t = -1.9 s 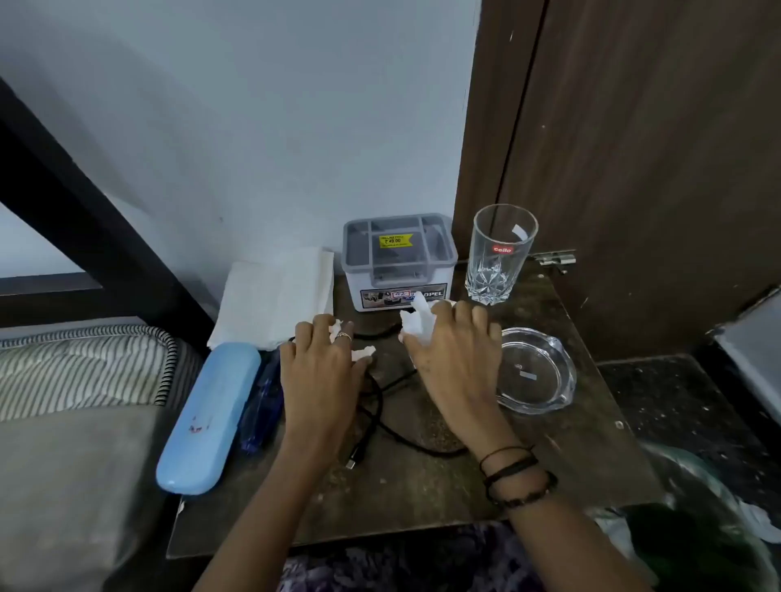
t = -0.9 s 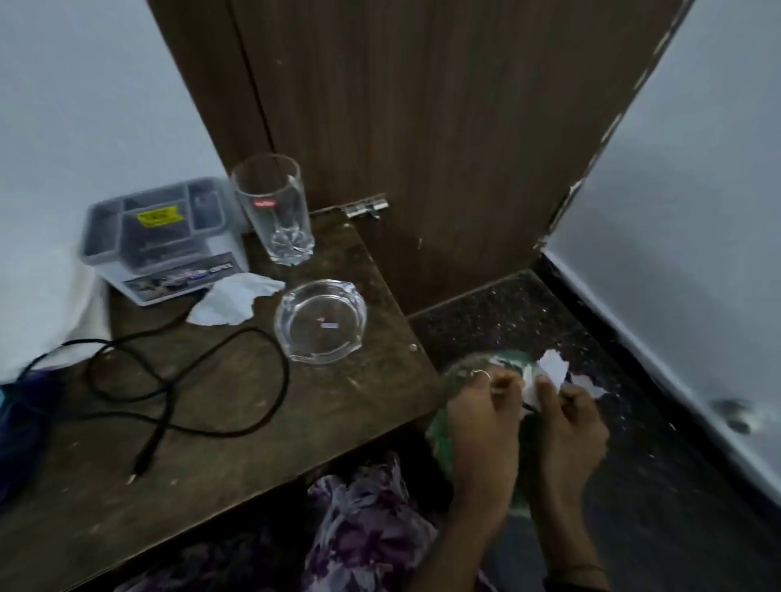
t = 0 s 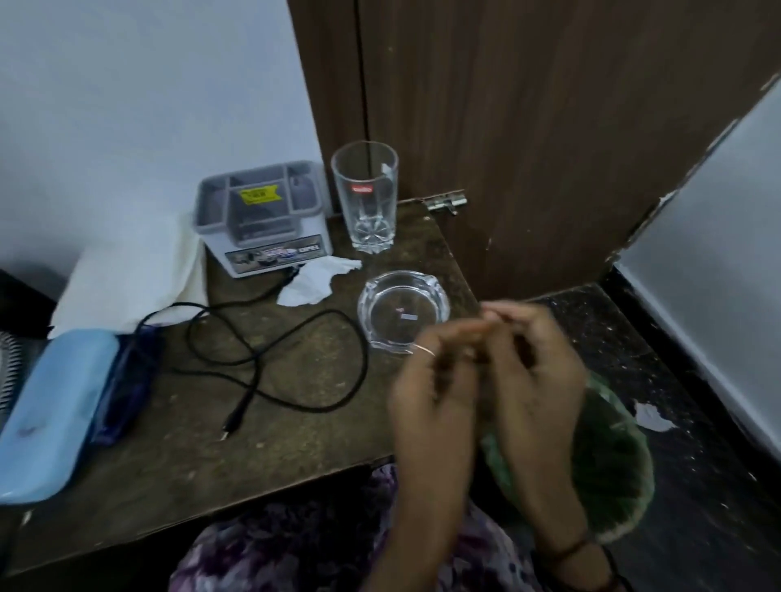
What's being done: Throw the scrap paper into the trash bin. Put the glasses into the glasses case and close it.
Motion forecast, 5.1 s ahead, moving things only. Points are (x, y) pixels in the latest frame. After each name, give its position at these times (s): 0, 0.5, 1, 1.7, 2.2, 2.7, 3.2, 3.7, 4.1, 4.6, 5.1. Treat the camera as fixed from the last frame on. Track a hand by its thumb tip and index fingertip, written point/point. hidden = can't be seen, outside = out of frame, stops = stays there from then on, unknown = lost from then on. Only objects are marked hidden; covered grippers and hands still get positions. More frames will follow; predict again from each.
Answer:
torn white paper scrap: (315, 280) (306, 289) (567, 342) (536, 431) (523, 469) stops
light blue glasses case: (51, 415) (51, 415) (51, 415) (51, 415) (51, 415) (47, 404) (211, 394) (249, 397) (257, 393) (266, 371) (277, 362)
dark blue sunglasses: (127, 385) (127, 385) (127, 385) (127, 385) (127, 385) (127, 385) (127, 385) (127, 385) (127, 385) (117, 397) (110, 360)
left hand: (472, 349)/(496, 328) (279, 298)/(291, 278) (566, 375)/(578, 357) (580, 407)/(581, 389) (239, 364)/(246, 332) (64, 453)/outside (209, 449)/(188, 377) (234, 434)/(217, 370) (244, 442)/(188, 339) (255, 430)/(213, 366) (255, 424)/(225, 391)
right hand: (487, 315)/(477, 304) (314, 268)/(323, 267) (584, 341)/(582, 340) (584, 402)/(571, 396) (250, 351)/(242, 342) (130, 372)/(120, 370) (253, 388)/(251, 363) (277, 414)/(264, 366) (253, 364)/(248, 334) (63, 365)/(125, 359) (73, 342)/(103, 350)

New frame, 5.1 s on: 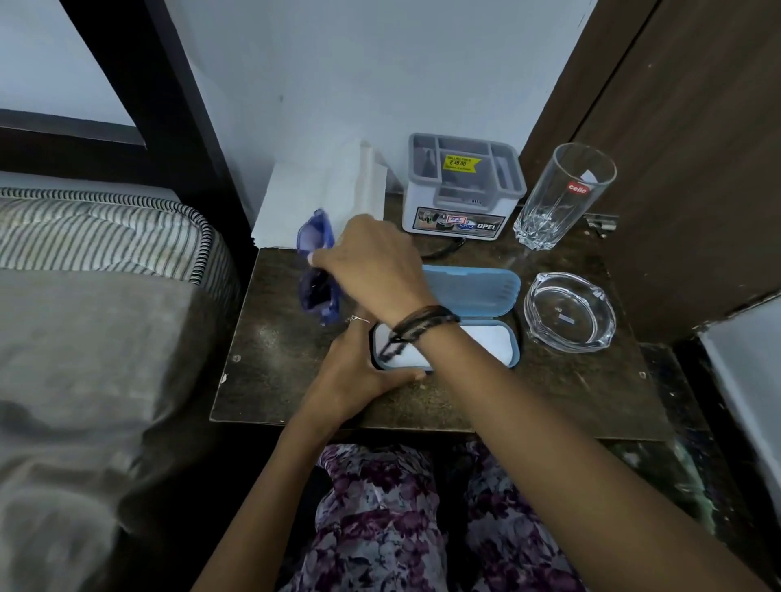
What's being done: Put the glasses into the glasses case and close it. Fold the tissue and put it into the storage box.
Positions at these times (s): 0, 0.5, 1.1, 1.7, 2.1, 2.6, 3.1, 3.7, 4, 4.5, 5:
light blue glasses case: (451, 320) (441, 320) (446, 317) (446, 318) (443, 333) (444, 326) (345, 297) (302, 314) stops
dark blue sunglasses: (317, 269) (443, 317) (442, 334) (446, 337) hidden hidden hidden hidden hidden hidden hidden
white tissue stack: (320, 195) (320, 195) (320, 195) (320, 195) (320, 195) (320, 195) (320, 195) (320, 195) (322, 204) (325, 200) (375, 130)
left hand: (421, 366)/(393, 329) (423, 372)/(390, 300) (430, 367)/(363, 261) (429, 368)/(367, 261) (428, 364)/(354, 257) (426, 359)/(419, 301) (375, 364)/(335, 302) (293, 318)/(305, 302) (279, 213)/(262, 202) (286, 209)/(276, 177) (344, 133)/(341, 94)
right hand: (317, 244)/(340, 259) (446, 340)/(451, 298) (454, 341)/(439, 305) (478, 270)/(485, 220) (458, 354)/(460, 307) (467, 343)/(457, 297) (336, 288)/(370, 248) (312, 276)/(335, 284) (366, 191)/(377, 190) (334, 213)/(375, 190) (383, 135)/(432, 102)

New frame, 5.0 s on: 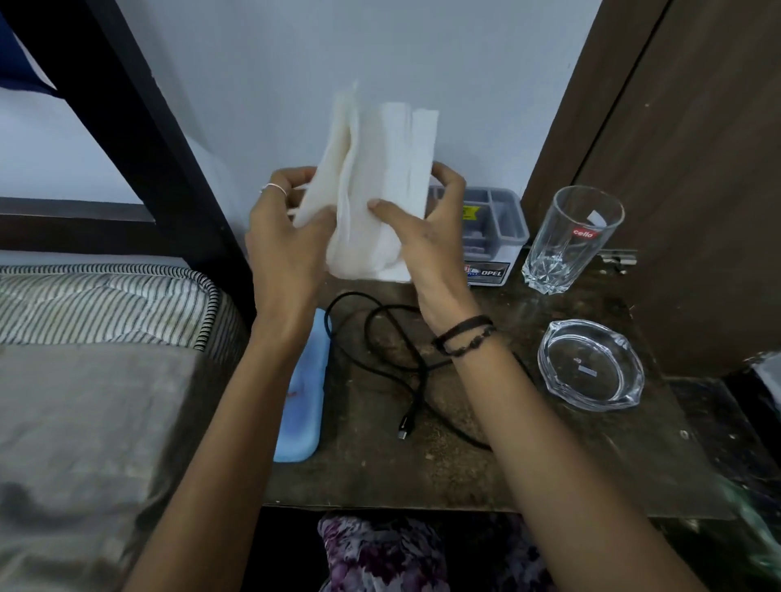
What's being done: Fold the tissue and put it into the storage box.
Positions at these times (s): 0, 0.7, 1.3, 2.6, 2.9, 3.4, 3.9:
white tissue stack: (370, 189) (439, 336) (443, 349) (465, 338) (461, 338) (456, 339) (450, 344)
left hand: (329, 203)/(324, 168) (448, 347)/(403, 317) (402, 336)/(397, 322) (435, 346)/(429, 312) (425, 346)/(441, 315) (441, 347)/(428, 303) (411, 346)/(400, 306)
right hand: (370, 200)/(418, 163) (470, 321)/(457, 315) (471, 345)/(496, 306) (465, 320)/(476, 313) (482, 320)/(464, 322) (465, 336)/(463, 348) (482, 344)/(484, 312)

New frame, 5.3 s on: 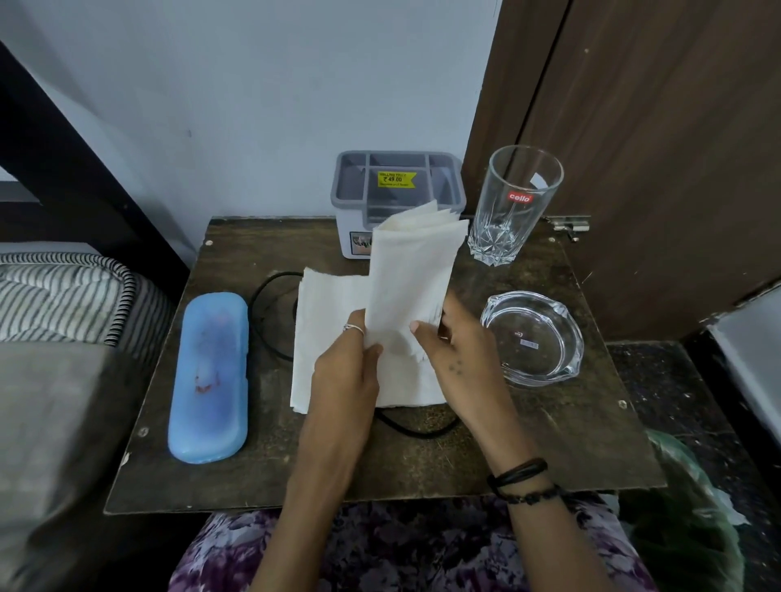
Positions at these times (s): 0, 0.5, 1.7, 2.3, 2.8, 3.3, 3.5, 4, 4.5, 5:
white tissue stack: (409, 278) (420, 114) (396, 145) (401, 155) stops
white tissue stack: (336, 336) (336, 336) (336, 336) (336, 336) (364, 344) (392, 339) (400, 285) (393, 249) (405, 122) (409, 132)
left hand: (380, 334)/(388, 311) (376, 186)/(374, 179) (377, 162)/(370, 176) (337, 225)/(320, 201) (289, 266)/(288, 266) (351, 272)/(360, 267) (377, 286)/(363, 273) (367, 273)/(365, 264) (382, 187)/(374, 165) (375, 190)/(372, 179)
right hand: (412, 320)/(412, 304) (436, 185)/(425, 153) (418, 168)/(422, 128) (420, 204)/(430, 158) (408, 297)/(429, 267) (404, 295)/(431, 253) (428, 262)/(458, 220) (421, 275)/(415, 253) (433, 174)/(426, 160) (419, 176)/(430, 163)

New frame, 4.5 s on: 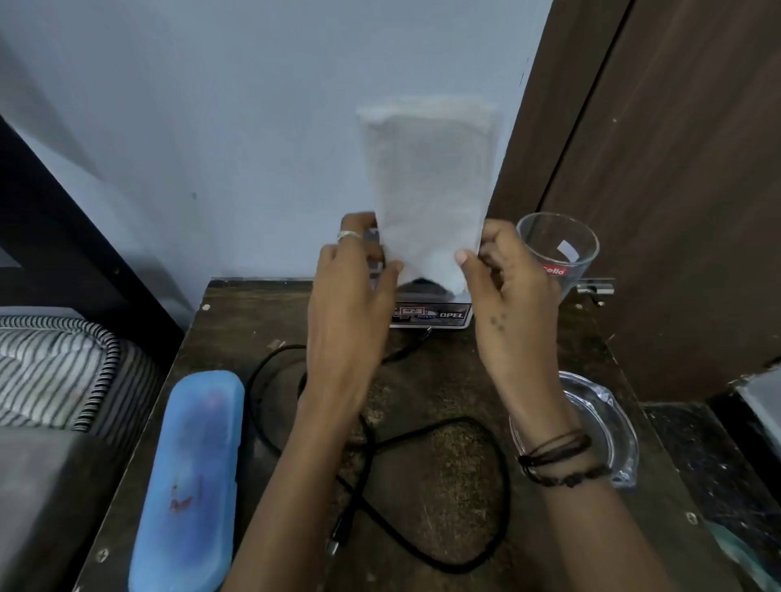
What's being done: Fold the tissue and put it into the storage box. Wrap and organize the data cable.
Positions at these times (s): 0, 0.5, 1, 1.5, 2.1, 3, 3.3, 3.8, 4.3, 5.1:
white tissue stack: (430, 193) (432, 200) (436, 206) (435, 221) (424, 226) (420, 235) stops
black data cable: (372, 448) (372, 448) (372, 448) (372, 448) (372, 448) (372, 448) (372, 448) (372, 448) (358, 452) (376, 361)
left hand: (400, 257)/(392, 234) (392, 258)/(389, 248) (389, 266)/(387, 254) (396, 273)/(392, 243) (391, 257)/(380, 238) (399, 266)/(379, 248) (400, 274)/(386, 248) (395, 292)/(381, 259) (341, 417)/(348, 417) (362, 326)/(363, 305)
right hand: (459, 246)/(450, 230) (439, 244)/(452, 232) (437, 270)/(448, 232) (437, 261)/(450, 231) (439, 256)/(452, 224) (439, 256)/(459, 224) (436, 265)/(466, 231) (439, 283)/(452, 264) (361, 475)/(341, 459) (401, 359)/(407, 329)

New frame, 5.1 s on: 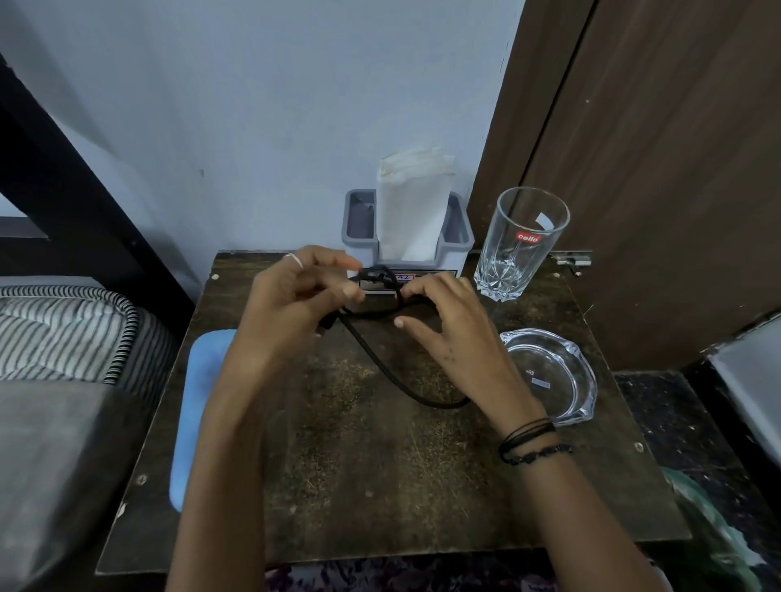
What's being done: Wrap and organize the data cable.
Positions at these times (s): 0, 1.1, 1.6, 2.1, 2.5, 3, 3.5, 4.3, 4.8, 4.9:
black data cable: (372, 320) (368, 317) (373, 327) (353, 352) (380, 330) (383, 335) (392, 324) (426, 285) (388, 274) (380, 292)
left hand: (360, 285)/(361, 266) (352, 290)/(369, 275) (393, 256)/(416, 285) (336, 231)/(328, 193) (377, 269)/(402, 260) (400, 261)/(430, 274) (375, 229)/(397, 199) (394, 263)/(393, 293) (360, 224)/(396, 192) (349, 218)/(367, 190)
right hand: (395, 317)/(400, 292) (379, 282)/(381, 238) (395, 265)/(377, 244) (349, 324)/(349, 347) (409, 273)/(407, 294) (402, 264)/(395, 273) (379, 300)/(373, 303) (454, 290)/(453, 274) (404, 284)/(383, 283) (373, 319)/(359, 315)

